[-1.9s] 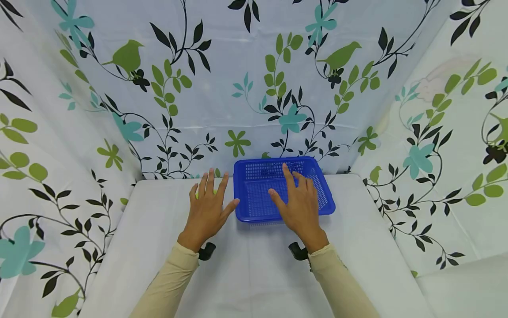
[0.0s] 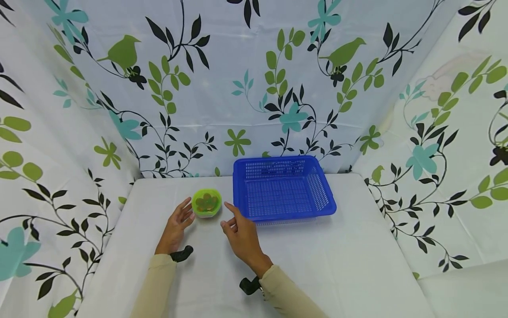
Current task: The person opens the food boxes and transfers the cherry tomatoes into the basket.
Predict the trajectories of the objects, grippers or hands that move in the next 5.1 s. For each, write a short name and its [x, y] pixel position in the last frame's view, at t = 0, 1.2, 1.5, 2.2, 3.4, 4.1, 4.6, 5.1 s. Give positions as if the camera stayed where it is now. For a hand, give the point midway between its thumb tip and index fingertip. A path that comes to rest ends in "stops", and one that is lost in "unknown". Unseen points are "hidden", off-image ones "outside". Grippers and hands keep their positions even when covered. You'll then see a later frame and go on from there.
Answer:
green plastic lid: [206, 201] [206, 201] [206, 200] [205, 200] [209, 226] [214, 242] [213, 246] [212, 247]
right hand: [219, 212] [209, 211] [209, 211] [207, 211] [212, 237] [216, 253] [215, 257] [209, 234]

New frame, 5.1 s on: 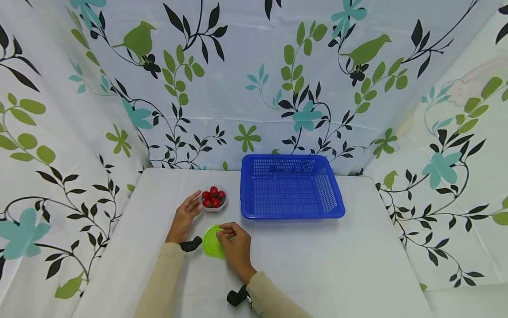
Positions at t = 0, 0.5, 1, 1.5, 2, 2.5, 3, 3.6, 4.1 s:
red cherry tomato: [207, 203] [207, 203] [207, 203] [207, 203] [207, 203] [210, 202] [209, 202] [209, 199] [209, 191]
right hand: [215, 229] [208, 210] [211, 201] [209, 201] [209, 200] [206, 202] [204, 201] [205, 198] [205, 190]

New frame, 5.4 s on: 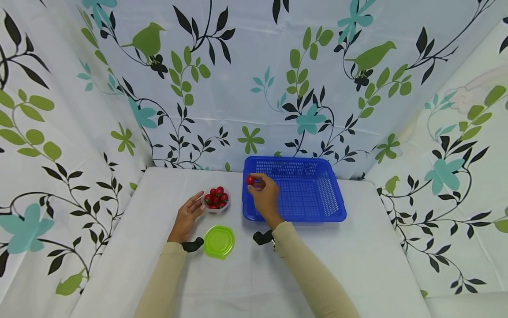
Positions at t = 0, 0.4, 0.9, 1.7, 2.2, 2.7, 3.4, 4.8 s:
red cherry tomato: [250, 180] [256, 182] [256, 185] [257, 190] [256, 192] stops
right hand: [245, 180] [251, 182] [253, 186] [254, 191] [253, 193] [254, 192] [242, 175] [213, 189]

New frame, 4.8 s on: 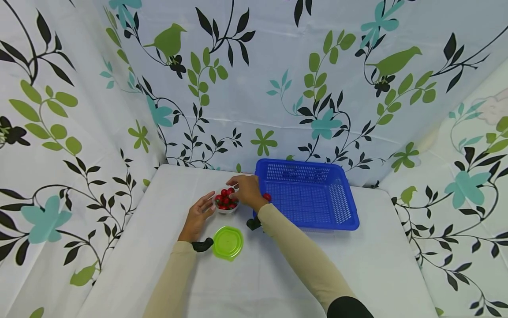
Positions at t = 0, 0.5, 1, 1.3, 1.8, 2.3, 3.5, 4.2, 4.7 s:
red cherry tomato: [231, 191] [230, 192] [230, 191] [231, 191] [232, 190] [233, 190] [255, 183] [270, 182] [272, 184]
right hand: [224, 190] [222, 194] [223, 192] [224, 191] [226, 191] [228, 190] [251, 182] [266, 181] [269, 184]

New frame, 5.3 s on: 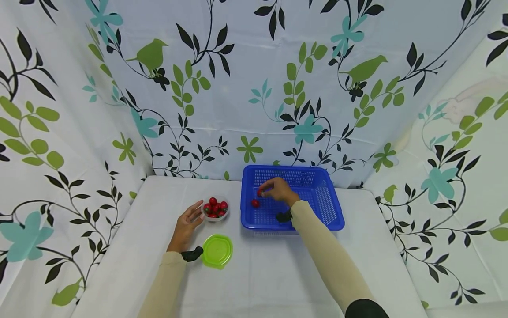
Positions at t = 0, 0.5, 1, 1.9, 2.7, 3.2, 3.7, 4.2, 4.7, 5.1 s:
right hand: [257, 193] [256, 195] [257, 196] [259, 191] [241, 188] [232, 191] [215, 195] [206, 197] stops

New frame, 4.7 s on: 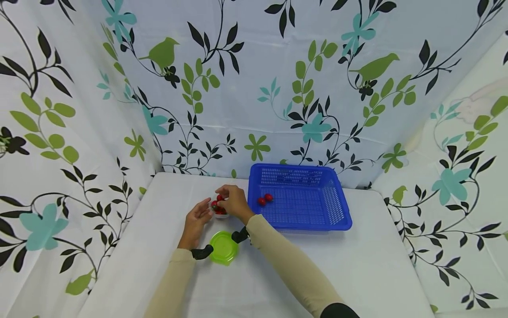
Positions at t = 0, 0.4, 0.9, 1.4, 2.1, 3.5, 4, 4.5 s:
red cherry tomato: [220, 198] [221, 198] [220, 199] [217, 202] [217, 200] [247, 180] [264, 179] [275, 181]
right hand: [213, 197] [215, 197] [212, 200] [211, 201] [212, 201] [244, 179] [260, 178] [272, 181]

